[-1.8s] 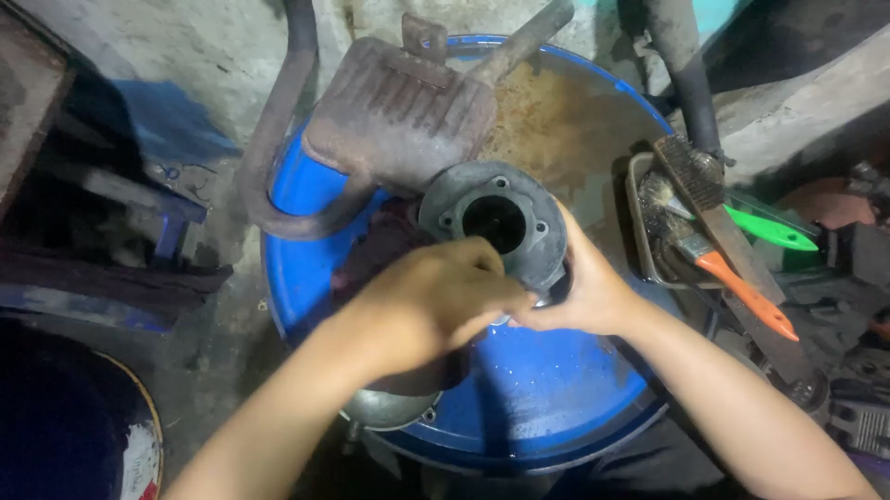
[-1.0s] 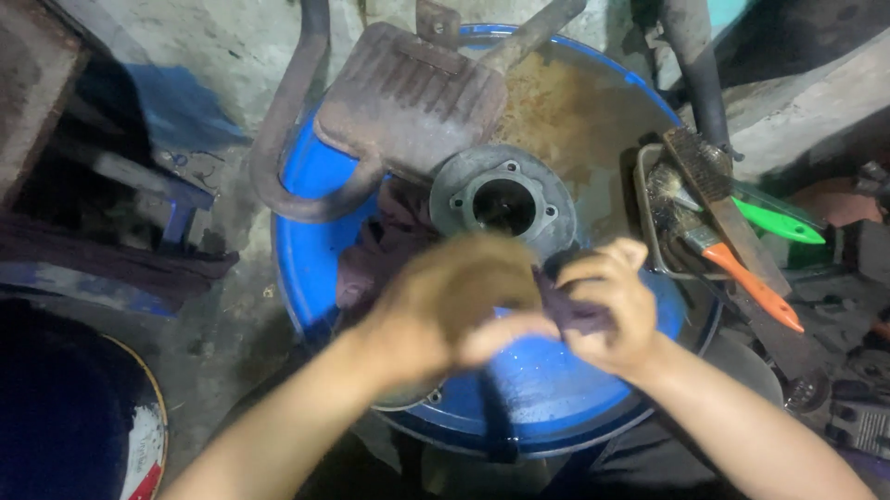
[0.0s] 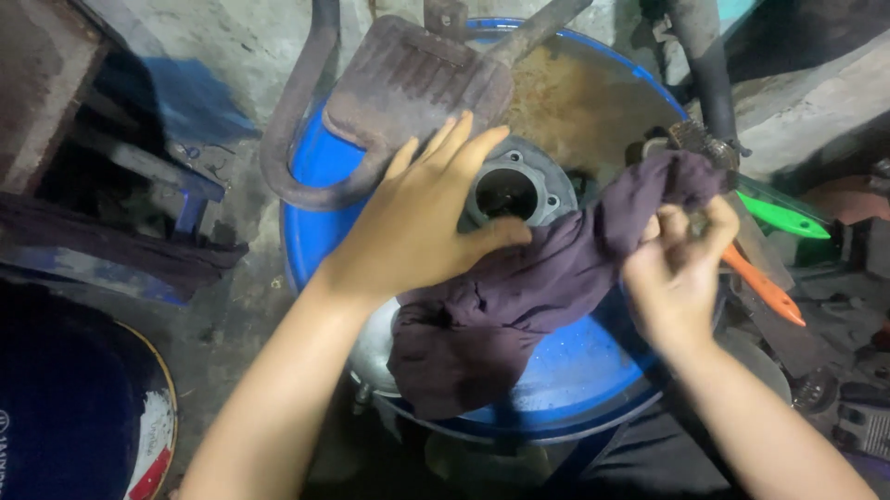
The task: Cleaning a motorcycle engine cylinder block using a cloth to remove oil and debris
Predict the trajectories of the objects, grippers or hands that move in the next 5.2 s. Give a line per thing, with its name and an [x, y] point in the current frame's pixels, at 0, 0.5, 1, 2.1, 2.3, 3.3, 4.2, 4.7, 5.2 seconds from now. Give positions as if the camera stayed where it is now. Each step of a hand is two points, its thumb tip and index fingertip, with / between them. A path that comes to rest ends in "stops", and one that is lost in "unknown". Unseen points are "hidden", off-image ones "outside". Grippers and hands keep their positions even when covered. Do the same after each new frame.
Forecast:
dark purple cloth: [521, 289] [482, 313] [481, 312] [466, 319] [467, 321] [468, 320] [477, 327] [485, 325] [476, 329]
left hand: [533, 234]/[505, 129] [524, 246]/[507, 127] [515, 238]/[494, 124] [496, 231]/[493, 133] [495, 230]/[492, 138] [496, 230]/[494, 142] [496, 227]/[497, 147] stops
right hand: [627, 246]/[693, 198] [548, 309]/[575, 251] [554, 307]/[585, 280] [560, 316]/[540, 292] [551, 301]/[557, 278] [555, 297]/[573, 289] [565, 292]/[587, 293] [583, 282]/[609, 257] [563, 303]/[574, 277]

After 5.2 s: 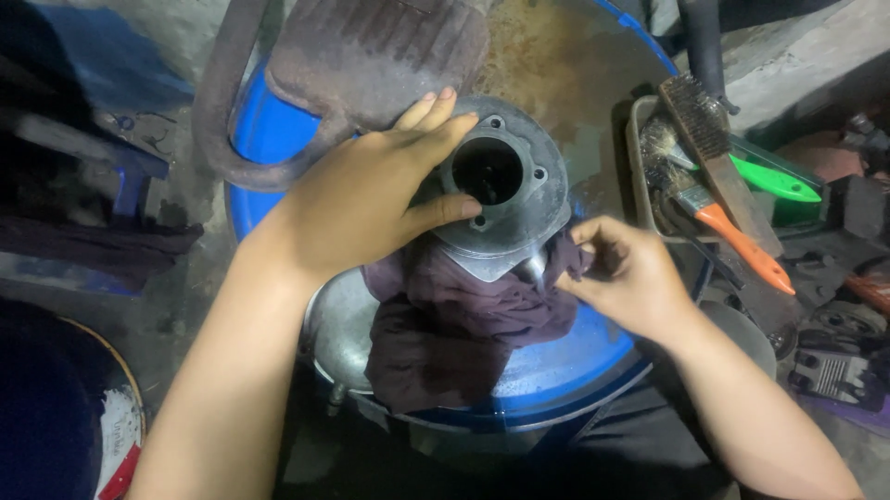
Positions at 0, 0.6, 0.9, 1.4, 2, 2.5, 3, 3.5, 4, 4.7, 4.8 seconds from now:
right hand: [551, 284]/[563, 256] [539, 267]/[560, 273] [543, 272]/[565, 276] [550, 287]/[558, 260] [556, 284]/[567, 247] [547, 272]/[550, 290] [530, 278]/[510, 285] [528, 274]/[504, 280] [539, 269]/[569, 288] [565, 288]/[537, 257] [556, 295]/[535, 262]

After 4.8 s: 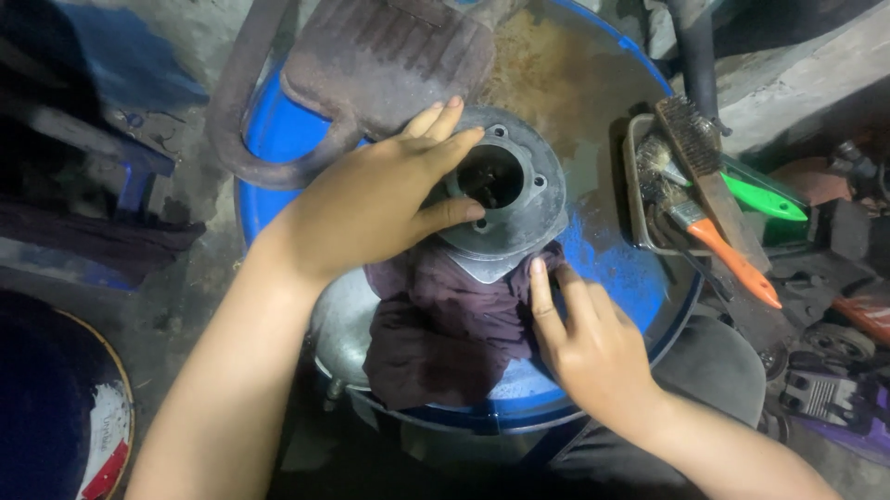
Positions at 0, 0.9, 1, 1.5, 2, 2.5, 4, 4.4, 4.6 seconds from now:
right hand: [553, 299]/[534, 265] [519, 289]/[571, 281] [511, 290]/[550, 270] [535, 265]/[554, 310] [514, 296]/[540, 276] [524, 300]/[535, 288] [519, 293]/[552, 294] [524, 294]/[569, 301] [539, 300]/[610, 311]

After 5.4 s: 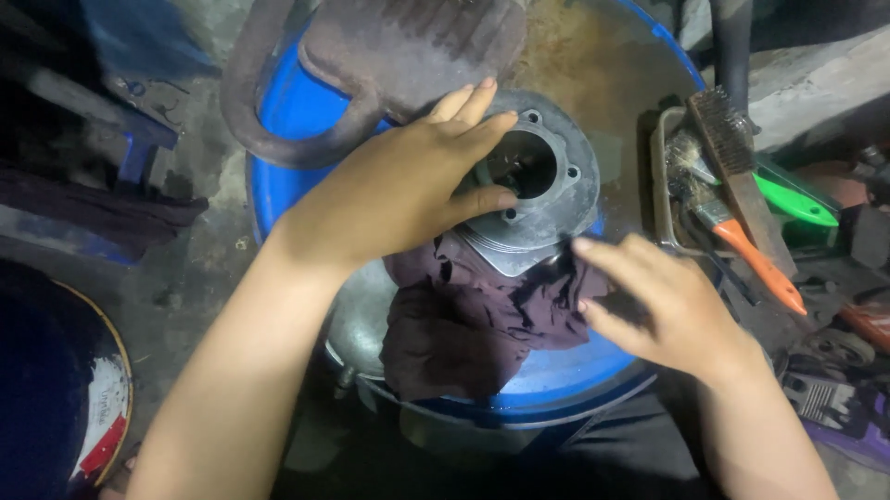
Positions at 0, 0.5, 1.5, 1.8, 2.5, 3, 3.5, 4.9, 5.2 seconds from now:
right hand: [584, 303]/[578, 245] [627, 366]/[604, 344] [570, 290]/[593, 268] [551, 287]/[582, 289] [553, 281]/[546, 286] [541, 282]/[522, 284] [528, 282]/[589, 283] [530, 285]/[591, 269] [537, 291]/[584, 294]

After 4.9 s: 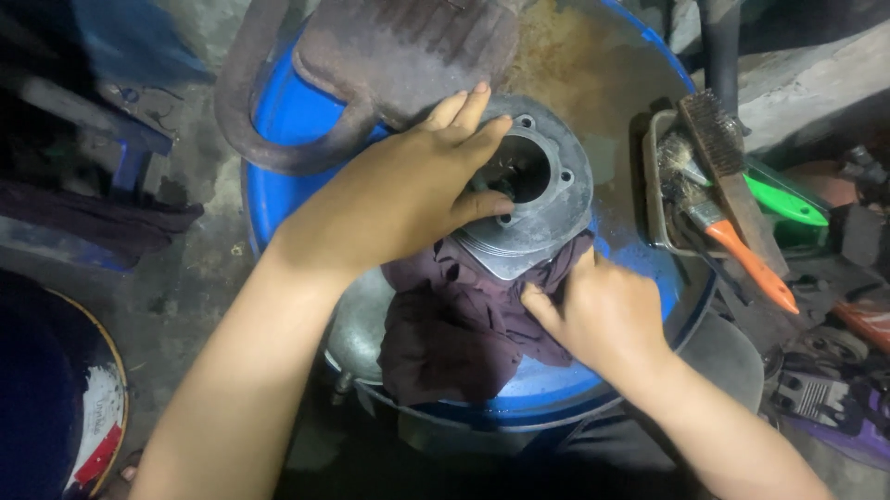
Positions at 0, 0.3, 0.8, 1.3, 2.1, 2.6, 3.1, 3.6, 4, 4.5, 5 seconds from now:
right hand: [526, 286]/[586, 270] [533, 292]/[580, 294] [562, 290]/[571, 306] [539, 274]/[579, 301] [538, 278]/[594, 314] [548, 268]/[518, 281] [575, 235]/[539, 293] [555, 259]/[594, 297] [544, 270]/[576, 296] [545, 283]/[604, 312] [538, 288]/[589, 300]

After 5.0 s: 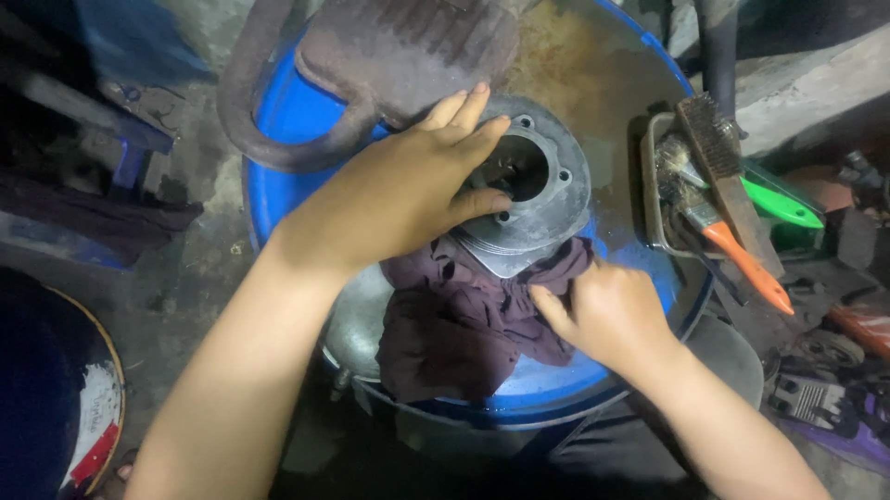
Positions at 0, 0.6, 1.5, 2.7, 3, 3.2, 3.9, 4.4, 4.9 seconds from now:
right hand: [536, 287]/[587, 299] [565, 249]/[553, 275] [549, 287]/[598, 302] [543, 295]/[565, 278] [546, 299]/[565, 274] [557, 297]/[579, 294] [560, 288]/[583, 296] [564, 288]/[590, 295] [554, 283]/[587, 286]

